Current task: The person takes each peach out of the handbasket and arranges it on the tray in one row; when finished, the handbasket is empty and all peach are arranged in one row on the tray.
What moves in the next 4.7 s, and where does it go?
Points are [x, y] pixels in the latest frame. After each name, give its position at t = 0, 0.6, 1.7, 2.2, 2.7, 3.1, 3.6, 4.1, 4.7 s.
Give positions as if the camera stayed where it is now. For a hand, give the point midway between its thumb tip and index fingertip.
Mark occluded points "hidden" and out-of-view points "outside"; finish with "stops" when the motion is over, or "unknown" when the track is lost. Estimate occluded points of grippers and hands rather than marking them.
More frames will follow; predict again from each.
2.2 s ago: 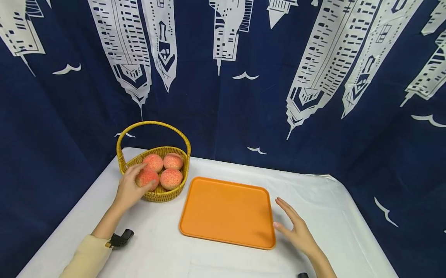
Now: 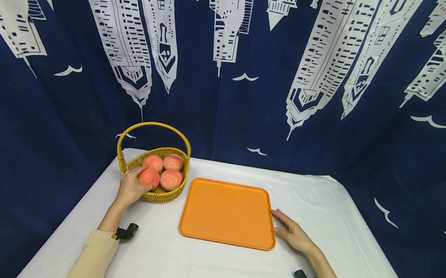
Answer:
pink peach: [148, 178] [158, 173] [245, 197] [255, 208] [256, 209] [260, 210] stops
left hand: [155, 175] [166, 171] [251, 194] [263, 203] [261, 204] [266, 206] [267, 207] [255, 201] [200, 178]

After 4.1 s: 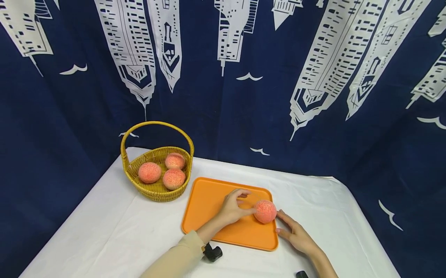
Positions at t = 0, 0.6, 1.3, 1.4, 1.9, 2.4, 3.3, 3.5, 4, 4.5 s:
pink peach: [174, 179] [174, 179] [174, 179] [175, 179] [175, 178] [175, 178] [176, 171] [180, 171] [210, 187] [232, 200]
left hand: [258, 201] [203, 178] [179, 172] [179, 172] [181, 173] [181, 173] [181, 170] [186, 171] [216, 187] [240, 200]

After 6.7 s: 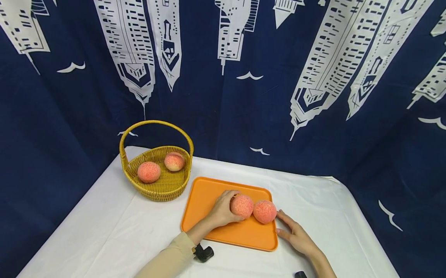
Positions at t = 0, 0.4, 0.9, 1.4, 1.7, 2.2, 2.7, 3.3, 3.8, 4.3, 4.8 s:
pink peach: [148, 171] [148, 171] [149, 172] [150, 172] [153, 172] [156, 172] [155, 166] [192, 179] [216, 197] [219, 201] [219, 201]
left hand: [246, 205] [211, 180] [154, 162] [154, 166] [157, 168] [162, 169] [160, 165] [198, 178] [222, 196] [225, 200] [227, 199]

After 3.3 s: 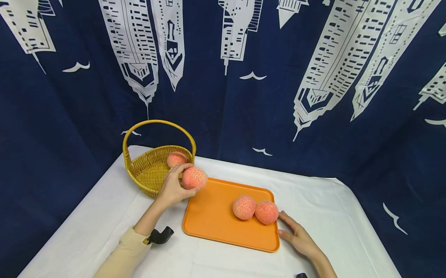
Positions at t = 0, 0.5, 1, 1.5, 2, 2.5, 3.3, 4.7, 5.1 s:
pink peach: [194, 179] [218, 197] [221, 201] stops
pink peach: [177, 160] [177, 160] [177, 160] [177, 160] [177, 160] [177, 160] [177, 161] [192, 182] [200, 193]
left hand: [200, 178] [224, 196] [227, 200] [228, 199] [223, 190] [181, 157] [180, 157] [199, 181] [206, 193]

